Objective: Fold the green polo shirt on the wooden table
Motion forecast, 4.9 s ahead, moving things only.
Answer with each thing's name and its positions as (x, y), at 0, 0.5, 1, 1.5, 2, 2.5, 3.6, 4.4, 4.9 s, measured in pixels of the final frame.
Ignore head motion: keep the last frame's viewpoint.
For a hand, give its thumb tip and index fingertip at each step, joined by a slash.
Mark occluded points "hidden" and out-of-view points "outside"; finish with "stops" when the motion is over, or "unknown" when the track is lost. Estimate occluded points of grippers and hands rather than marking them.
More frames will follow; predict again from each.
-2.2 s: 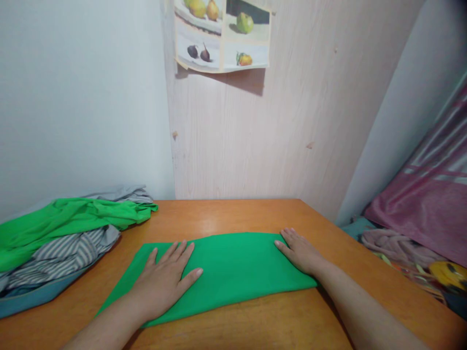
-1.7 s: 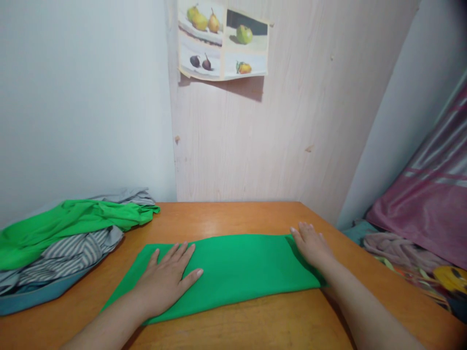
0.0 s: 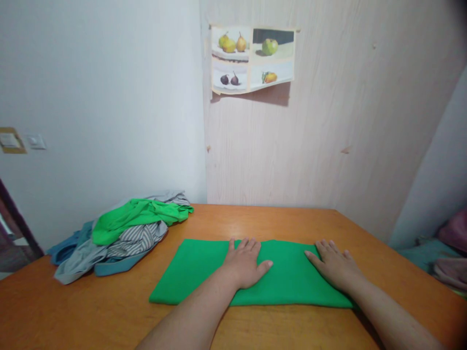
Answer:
left hand: (272, 261)/(261, 245) (271, 261)/(263, 245) (269, 261)/(262, 245) (269, 261)/(261, 244) (270, 261)/(263, 245) (267, 260)/(261, 244) (233, 260)/(214, 244) (212, 261)/(197, 246) (211, 261)/(197, 246)
right hand: (308, 254)/(317, 244) (266, 256)/(267, 243) (273, 261)/(275, 244) (314, 256)/(323, 247) (275, 250)/(276, 240) (266, 260)/(269, 246) (270, 265)/(271, 247) (271, 266)/(269, 249) (265, 262)/(268, 247)

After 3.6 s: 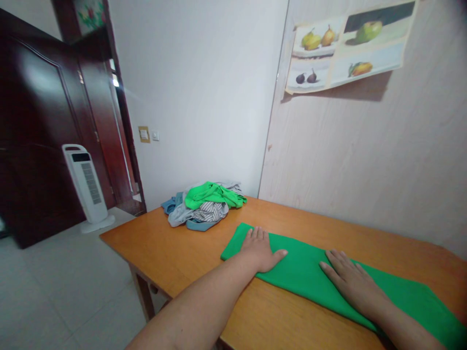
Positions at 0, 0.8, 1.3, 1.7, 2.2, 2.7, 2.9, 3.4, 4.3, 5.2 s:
left hand: (288, 250)/(267, 232) (267, 245)/(251, 229) (266, 244)/(251, 229) (284, 247)/(274, 232) (309, 257)/(300, 242) stops
right hand: (325, 272)/(327, 255) (326, 274)/(324, 257) (321, 265)/(324, 255) (319, 265)/(325, 253) (319, 265)/(325, 253) (315, 261)/(321, 251) (308, 257)/(308, 246) (323, 260)/(328, 249) (411, 291)/(421, 286) (398, 302)/(414, 291)

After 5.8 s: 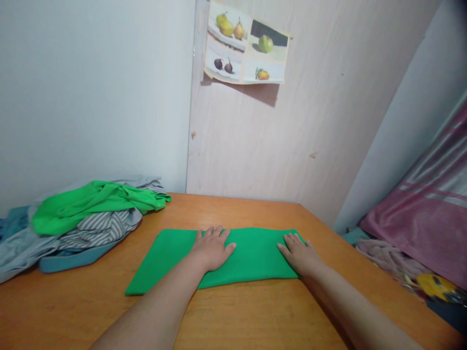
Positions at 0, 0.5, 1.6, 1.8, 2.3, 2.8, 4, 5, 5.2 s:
left hand: (236, 244)/(229, 231) (236, 245)/(230, 232) (223, 237)/(210, 228) (219, 236)/(202, 227) (194, 238)/(180, 232) (169, 232)/(163, 228) (196, 247)/(188, 235) (205, 249)/(198, 234) (205, 252)/(197, 235)
right hand: (278, 246)/(284, 237) (242, 243)/(246, 231) (235, 246)/(237, 233) (235, 246)/(237, 233) (234, 246)/(236, 233) (235, 246)/(236, 233) (242, 240)/(247, 230) (247, 237)/(253, 228) (265, 231)/(271, 231)

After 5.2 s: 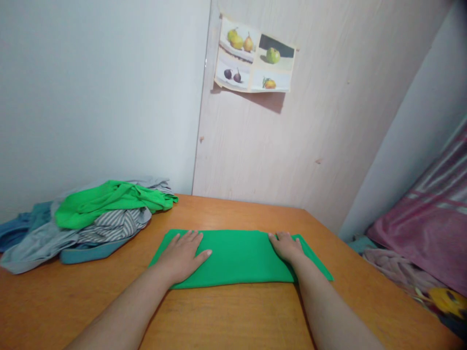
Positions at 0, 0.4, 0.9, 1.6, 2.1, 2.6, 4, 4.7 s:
right hand: (269, 234)/(275, 235) (269, 232)/(275, 231) (280, 237)/(285, 237) (261, 254)/(268, 242) (302, 248)/(311, 244) (266, 258)/(271, 244) (278, 241)/(285, 236) (252, 244)/(259, 232)

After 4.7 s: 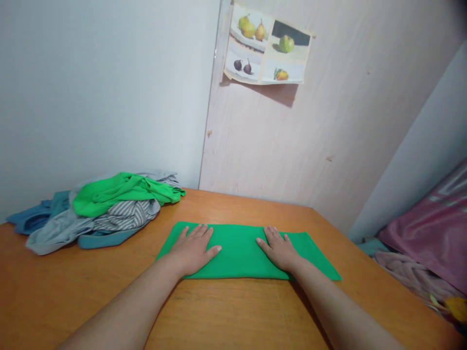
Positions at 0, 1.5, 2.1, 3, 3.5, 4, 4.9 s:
left hand: (221, 248)/(212, 231) (222, 249)/(214, 232) (209, 235)/(194, 225) (209, 236)/(202, 227) (199, 234)/(189, 226) (217, 245)/(209, 232) (217, 245)/(209, 231)

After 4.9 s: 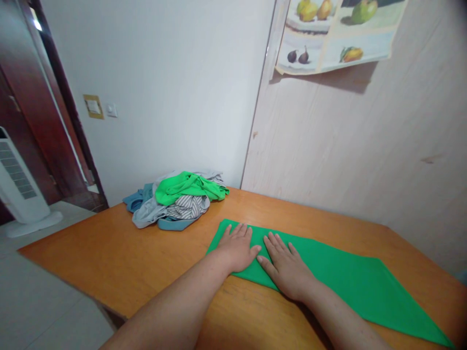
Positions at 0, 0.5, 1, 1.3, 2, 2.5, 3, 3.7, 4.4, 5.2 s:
green polo shirt: (291, 264) (289, 263) (291, 262) (291, 261) (290, 260) (288, 260) (289, 261) (286, 259) stops
left hand: (261, 246)/(252, 230) (259, 246)/(251, 230) (259, 246)/(250, 230) (259, 246)/(250, 230) (286, 247)/(281, 234) (282, 249)/(280, 237) stops
right hand: (259, 259)/(265, 239) (265, 251)/(271, 234) unknown

